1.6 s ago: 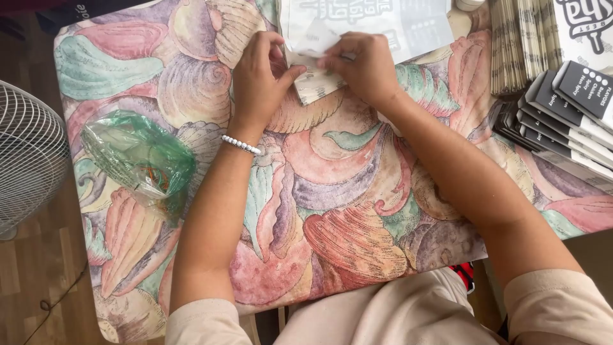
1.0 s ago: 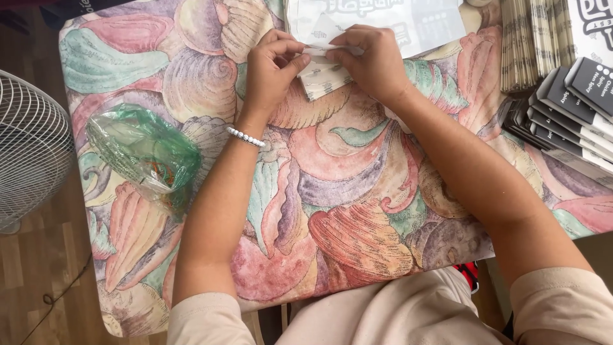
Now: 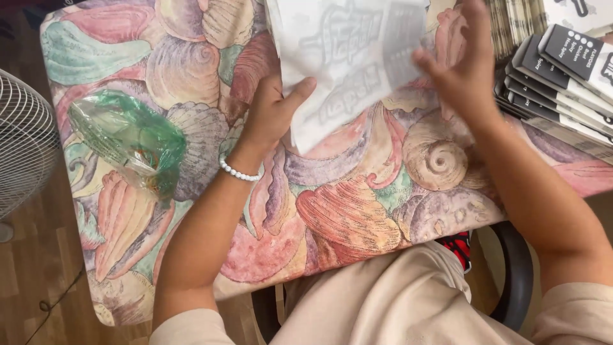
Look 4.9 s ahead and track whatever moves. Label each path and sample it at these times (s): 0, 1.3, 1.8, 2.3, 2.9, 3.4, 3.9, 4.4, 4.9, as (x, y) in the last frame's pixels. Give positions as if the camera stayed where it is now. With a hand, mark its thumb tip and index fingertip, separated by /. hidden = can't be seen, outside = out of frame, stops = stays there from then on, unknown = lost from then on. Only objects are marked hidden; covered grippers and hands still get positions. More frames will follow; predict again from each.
white and black printed paper shawarma wrapper: (350, 62) (380, 48) (380, 42) (379, 45) (376, 52) (378, 48) (377, 46) (378, 42) (367, 43)
left hand: (315, 81)/(321, 80) (304, 66)/(303, 55) (300, 61)/(297, 51) (301, 62)/(302, 55) (297, 60)/(299, 74) (293, 59)/(301, 71) (295, 63)/(299, 46) (297, 67)/(300, 52) (296, 70)/(302, 62)
right hand: (417, 47)/outside (439, 51)/(462, 12) (439, 52)/outside (436, 53)/outside (437, 54)/(459, 11) (438, 54)/(450, 31) (432, 59)/(439, 40) (437, 57)/outside outside

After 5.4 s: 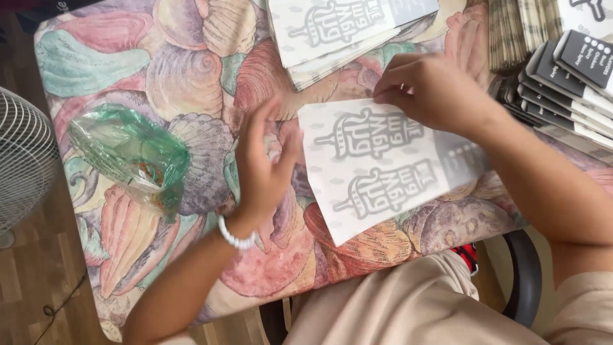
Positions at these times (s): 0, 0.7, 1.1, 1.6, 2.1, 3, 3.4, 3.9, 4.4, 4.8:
left hand: (297, 129)/(277, 96) (312, 111)/(320, 108) (302, 112)/(319, 107) (315, 120)/(323, 112) (317, 117)/(314, 121) (317, 134)/(332, 112) (319, 137)/(332, 113) (312, 137)/(345, 112) (322, 132)/(357, 111) (325, 133)/(355, 112)
right hand: (383, 92)/(376, 97) (369, 106)/(364, 106) (379, 104)/(360, 104) (379, 121)/(349, 114) (377, 118)/(332, 111) (379, 119)/(362, 115) (449, 94)/(413, 98) (444, 104)/(399, 105) (440, 108)/(378, 103) (445, 104)/(397, 103)

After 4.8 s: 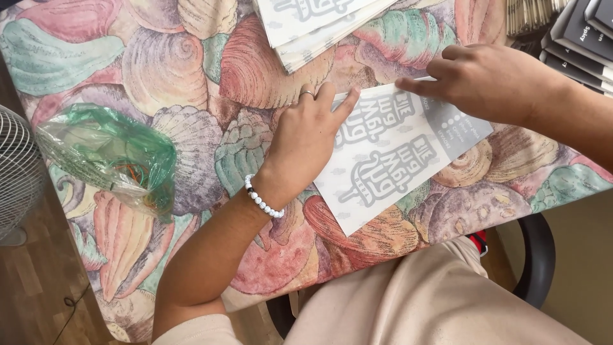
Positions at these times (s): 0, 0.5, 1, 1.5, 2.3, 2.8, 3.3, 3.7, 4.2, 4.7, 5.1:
white and black printed paper shawarma wrapper: (397, 146) (397, 142) (391, 143) (394, 145) (389, 141) (385, 141) (436, 66) (418, 45) (396, 88) (397, 87) (403, 88)
left hand: (322, 117)/(354, 92) (328, 123)/(353, 89) (308, 116)/(324, 92) (324, 109)/(342, 91) (317, 112)/(336, 92) (397, 119)/(393, 73) (387, 79)/(382, 58) (386, 131)/(376, 101) (325, 102)/(307, 67) (303, 84)/(304, 80) (309, 95)/(312, 92)
right hand: (455, 76)/(400, 79) (495, 89)/(480, 82) (402, 94)/(403, 93) (352, 101)/(358, 96) (404, 86)/(402, 109) (463, 70)/(452, 76) (487, 93)/(492, 37) (502, 37)/(496, 52) (384, 42)/(394, 54) (358, 89)/(358, 86) (361, 154)/(365, 155)

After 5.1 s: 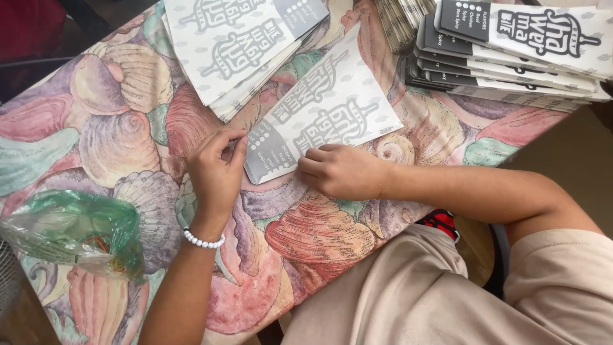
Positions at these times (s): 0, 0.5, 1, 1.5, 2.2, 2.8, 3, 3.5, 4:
white and black printed paper shawarma wrapper: (321, 113) (328, 127) (330, 130) (323, 128) (326, 128) (326, 127) (329, 127) stops
left hand: (246, 137)/(247, 134) (271, 174)/(274, 172) (272, 174)/(273, 172) (274, 175)/(274, 173) (268, 178)/(273, 175) (266, 176)/(272, 176) (268, 176)/(268, 176) (268, 178)/(270, 174) (261, 183)/(279, 172)
right hand: (303, 175)/(307, 176) (315, 187)/(312, 180) (304, 169)/(302, 167) (304, 166)/(305, 163) (310, 164)/(311, 163) (336, 156)/(335, 155) (342, 154)/(339, 154) (368, 147)/(357, 141) (319, 167)/(318, 169)

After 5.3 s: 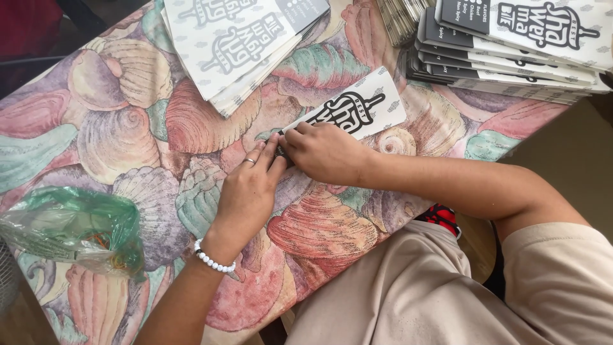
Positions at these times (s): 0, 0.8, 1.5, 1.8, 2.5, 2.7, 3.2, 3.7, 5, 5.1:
white and black printed paper shawarma wrapper: (340, 113) (331, 122) (333, 119) (334, 118) (336, 117) (338, 116) (338, 118) (330, 120) stops
left hand: (277, 169)/(280, 166) (269, 170)/(284, 164) (273, 178)/(312, 150) (268, 166)/(295, 162) (278, 177)/(309, 155) (282, 179)/(310, 156) (274, 177)/(312, 149) (271, 170)/(284, 165) (266, 174)/(289, 156) (269, 174)/(287, 155)
right hand: (292, 150)/(295, 148) (340, 107)/(346, 109) (355, 157)/(348, 146) (377, 139)/(373, 136) (316, 134)/(303, 131) (319, 128)/(312, 128) (346, 146)/(345, 138) (369, 127)/(354, 125) (397, 131)/(397, 134) (370, 127)/(354, 126)

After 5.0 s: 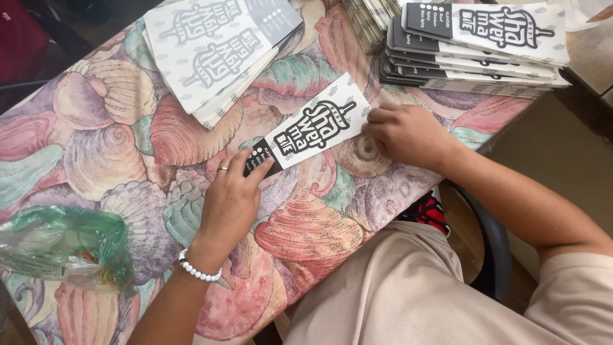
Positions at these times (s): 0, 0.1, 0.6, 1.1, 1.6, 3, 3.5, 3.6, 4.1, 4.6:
white and black printed paper shawarma wrapper: (311, 129) (309, 129) (308, 129) (316, 127) (333, 129) (458, 27) stops
white and black printed paper shawarma wrapper: (218, 43) (218, 43) (218, 43) (218, 43) (218, 43) (218, 43) (236, 42) (234, 40) (237, 34) (237, 34)
left hand: (250, 182)/(271, 163) (253, 182)/(270, 162) (252, 183)/(269, 163) (264, 147)/(255, 132) (276, 144)/(269, 145) (216, 121)/(204, 100) (218, 116)/(177, 74) (200, 109)/(168, 76) (205, 83)/(183, 71) (203, 74)/(197, 77)
right hand: (374, 133)/(374, 137) (347, 131)/(333, 131) (322, 107)/(317, 112) (361, 85)/(353, 94) (292, 137)/(287, 124) unknown

